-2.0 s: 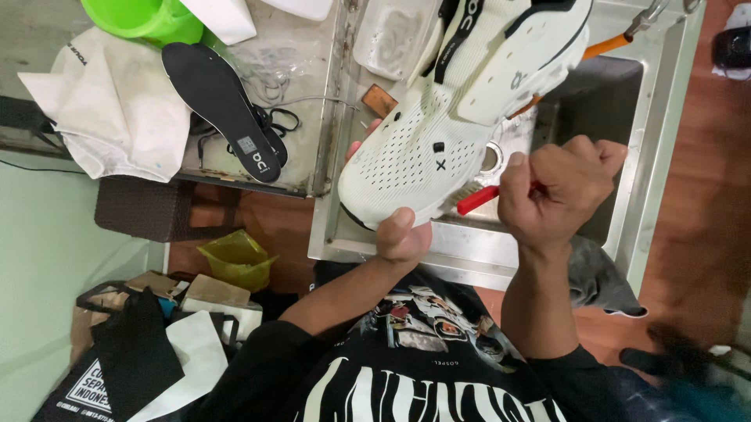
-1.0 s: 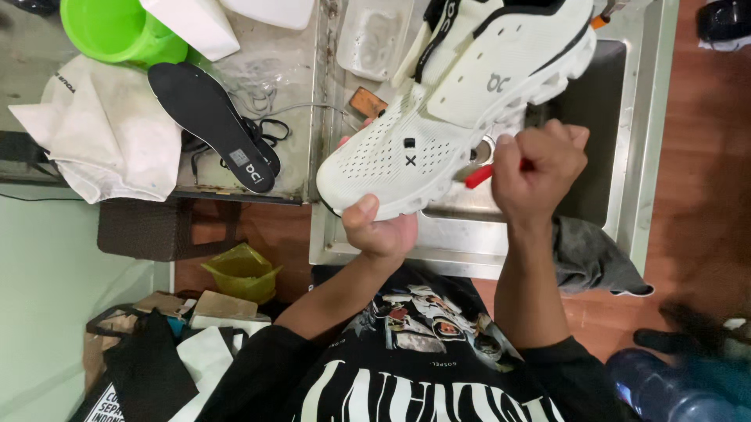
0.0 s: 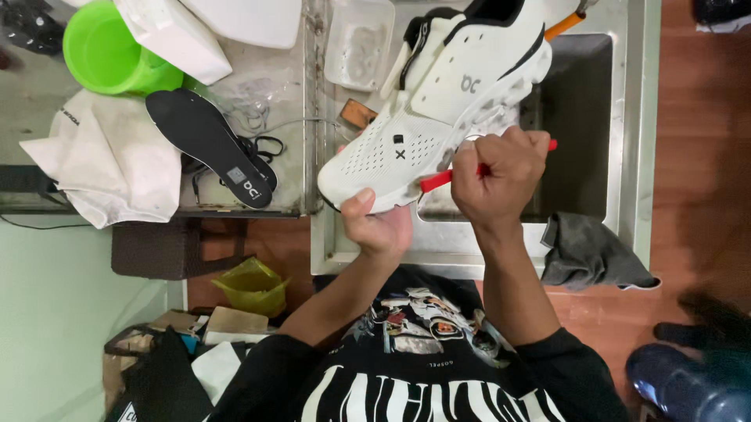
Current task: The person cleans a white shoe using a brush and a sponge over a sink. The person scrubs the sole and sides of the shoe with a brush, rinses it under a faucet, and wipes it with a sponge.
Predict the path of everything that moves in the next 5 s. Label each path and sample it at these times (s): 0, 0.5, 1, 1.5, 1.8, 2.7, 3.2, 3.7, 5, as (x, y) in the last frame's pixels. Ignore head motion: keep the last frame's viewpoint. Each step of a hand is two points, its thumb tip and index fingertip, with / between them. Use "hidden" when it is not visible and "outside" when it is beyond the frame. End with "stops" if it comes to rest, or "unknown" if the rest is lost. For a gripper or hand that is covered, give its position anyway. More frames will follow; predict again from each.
white sneaker: (440, 108) (435, 111) (438, 114) (447, 155) (419, 156) (413, 169) (421, 169) (421, 165) (405, 163)
red-handled brush: (488, 166) (483, 173) (528, 121) (546, 151) (558, 170) (520, 218) (517, 211) (517, 210) (512, 212)
left hand: (367, 188)/(334, 134) (378, 190)/(346, 139) (363, 200)/(343, 147) (423, 225)/(427, 156) (419, 208)/(401, 153) (432, 211)/(383, 171) (436, 215)/(401, 177) (433, 211)/(409, 178) (428, 201)/(388, 168)
right hand: (467, 145)/(479, 184) (460, 151)/(469, 186) (532, 116)/(527, 116) (504, 99)/(511, 63) (556, 168)/(550, 190) (476, 227)/(501, 244) (484, 214)/(508, 237) (487, 208)/(509, 232) (470, 220)/(494, 237)

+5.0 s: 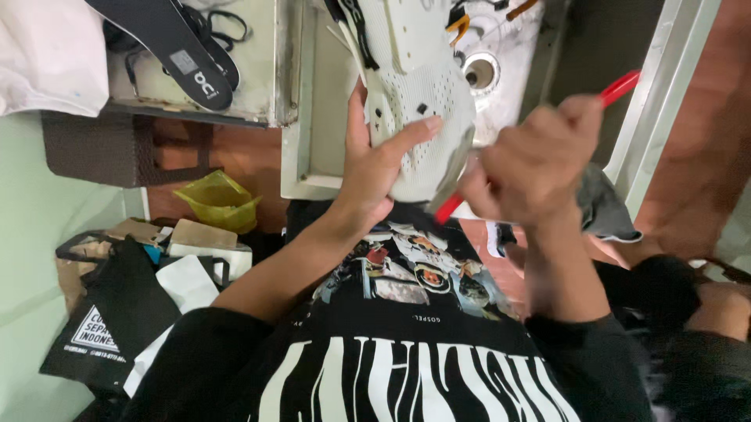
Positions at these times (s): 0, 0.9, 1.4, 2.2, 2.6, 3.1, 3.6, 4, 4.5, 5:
white sneaker: (411, 64) (431, 80) (442, 82) (417, 20) (416, 25) (410, 32) (421, 42) (447, 58) (465, 72) (434, 92)
red-handled brush: (537, 148) (552, 125) (606, 107) (474, 205) (486, 204) (535, 174) (555, 144) (543, 144) (536, 147) (534, 132)
left hand: (436, 122)/(385, 71) (444, 139)/(390, 74) (449, 148)/(414, 83) (436, 95)/(389, 38) (437, 91)/(392, 33) (424, 97)/(381, 41) (426, 109)/(396, 56) (437, 134)/(415, 61) (431, 165)/(424, 78) (390, 186)/(398, 98)
right hand: (484, 153)/(506, 177) (507, 113)/(533, 147) (611, 57)/(617, 119) (418, 299)/(407, 191) (429, 276)/(445, 162) (474, 182)/(493, 193) (512, 151)/(501, 166) (510, 141)/(507, 169) (502, 156)/(517, 164) (501, 130)/(513, 129)

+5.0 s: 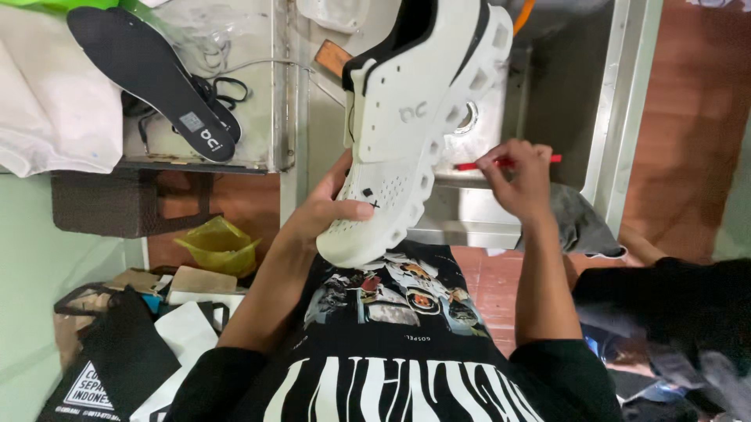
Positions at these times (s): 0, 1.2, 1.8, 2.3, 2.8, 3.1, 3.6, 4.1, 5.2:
white sneaker: (408, 135) (442, 114) (450, 95) (446, 115) (447, 121) (447, 120) (446, 123) (443, 126) (445, 131)
red-handled brush: (507, 163) (455, 214) stops
orange faucet hose: (523, 16) (523, 16) (517, 8) (526, 53) (517, 66) (519, 66) (517, 71) (513, 84) (511, 105)
left hand: (376, 216)/(379, 141) (419, 168)/(383, 138) (449, 124)/(406, 121) (446, 138)/(404, 127) (446, 141)/(404, 132) (448, 142)/(405, 133) (446, 144)/(403, 135) (445, 148)/(405, 136) (443, 153)/(404, 138)
right hand: (475, 162)/(486, 161) (491, 87)/(459, 90) (502, 18)/(501, 20) (519, 107)/(517, 106) (502, 122)/(502, 122) (501, 119)/(500, 118) (497, 122)/(495, 121) (486, 131)/(487, 128) (471, 147)/(473, 145)

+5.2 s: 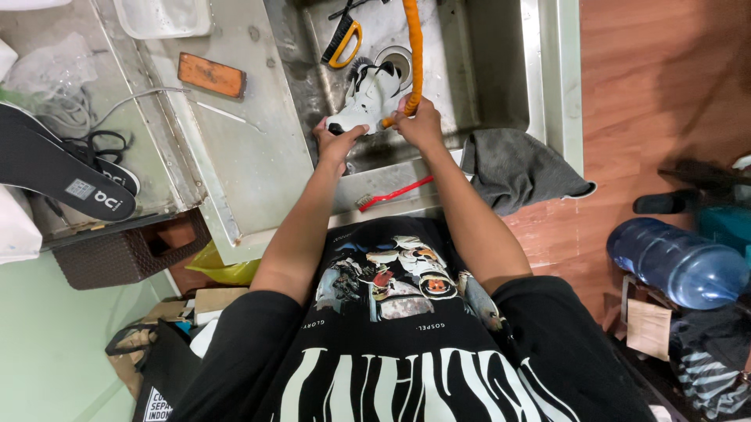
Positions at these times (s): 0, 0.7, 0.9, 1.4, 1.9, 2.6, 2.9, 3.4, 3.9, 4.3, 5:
white sneaker: (368, 100) (369, 100) (368, 99) (367, 99) (366, 100) (349, 65) (310, 57) (299, 80) (309, 92) (315, 93) (282, 83)
orange faucet hose: (417, 53) (412, 67) (411, 70) (416, 72) (416, 64) outside (437, 58) outside outside stops
left hand: (371, 127)/(330, 121) (371, 128)/(330, 122) (368, 127)/(330, 122) (366, 123)/(329, 121) (369, 119)/(329, 121) (291, 116)/(283, 102) (201, 150)/(227, 113) (187, 171)/(198, 115) (196, 169)/(192, 117) (213, 129)/(196, 91) (277, 124)/(250, 80)
right hand: (395, 113)/(397, 109) (387, 119)/(388, 117) (383, 119)/(386, 118) (380, 116)/(383, 115) (388, 112)/(392, 110) (472, 65)/(457, 76) (465, 90)/(459, 88) (447, 97)/(444, 96) (401, 62)/(385, 74) (430, 98)/(402, 86) (424, 112)/(427, 92)

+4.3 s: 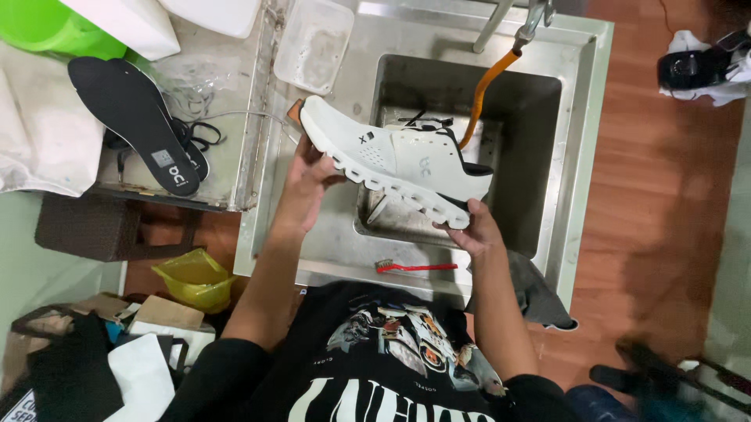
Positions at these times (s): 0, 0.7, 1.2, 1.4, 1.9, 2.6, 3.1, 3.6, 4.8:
white sneaker: (397, 162) (398, 145) (412, 195) (410, 202) (413, 220) (448, 227) (452, 221) (467, 227) (464, 231)
left hand: (332, 154)/(321, 124) (386, 170)/(369, 134) (394, 206)/(389, 147) (393, 215)/(392, 150) (398, 230)/(402, 176) (347, 271)/(387, 198) (397, 231)/(401, 197) (404, 236)/(414, 224) (402, 241)/(412, 238)
right hand: (473, 200)/(452, 184) (457, 210)/(464, 197) (461, 190)/(460, 186) (466, 189)/(476, 174) (505, 165)/(500, 125) (534, 169)/(506, 148) (523, 164)/(515, 148) (536, 177)/(538, 155) (525, 173)/(531, 150)

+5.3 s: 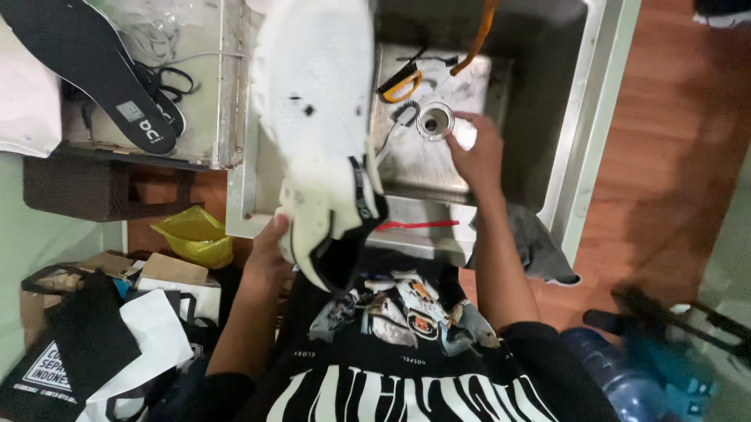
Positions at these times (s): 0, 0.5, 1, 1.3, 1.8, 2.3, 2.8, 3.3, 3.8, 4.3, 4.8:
white sneaker: (323, 141) (231, 192) (219, 196) (192, 187) (215, 151) (226, 147) (215, 160) (230, 184) (221, 188) (211, 192) (221, 186)
wooden block brush: (278, 53) (263, 45) outside outside (296, 119) (263, 112) (275, 111) (306, 123) (305, 128) (236, 137) (211, 132)
left hand: (284, 212)/(307, 188) (235, 255)/(254, 233) (191, 217)/(191, 197) (182, 169)/(183, 164) (192, 109)/(201, 120) (159, 77)/(209, 117) (140, 107)/(190, 134) (164, 151)/(161, 183) (149, 159)/(147, 186) (150, 144)/(159, 172) (127, 138)/(191, 168)
right hand: (444, 133)/(455, 111) (291, 86)/(296, 65) outside (317, 53)/(306, 5) (317, 156)/(320, 122) (290, 144)/(280, 109) (291, 149)/(284, 115) (317, 154)/(307, 117) (313, 160)/(314, 127) (268, 160)/(247, 124) (236, 164)/(206, 129)

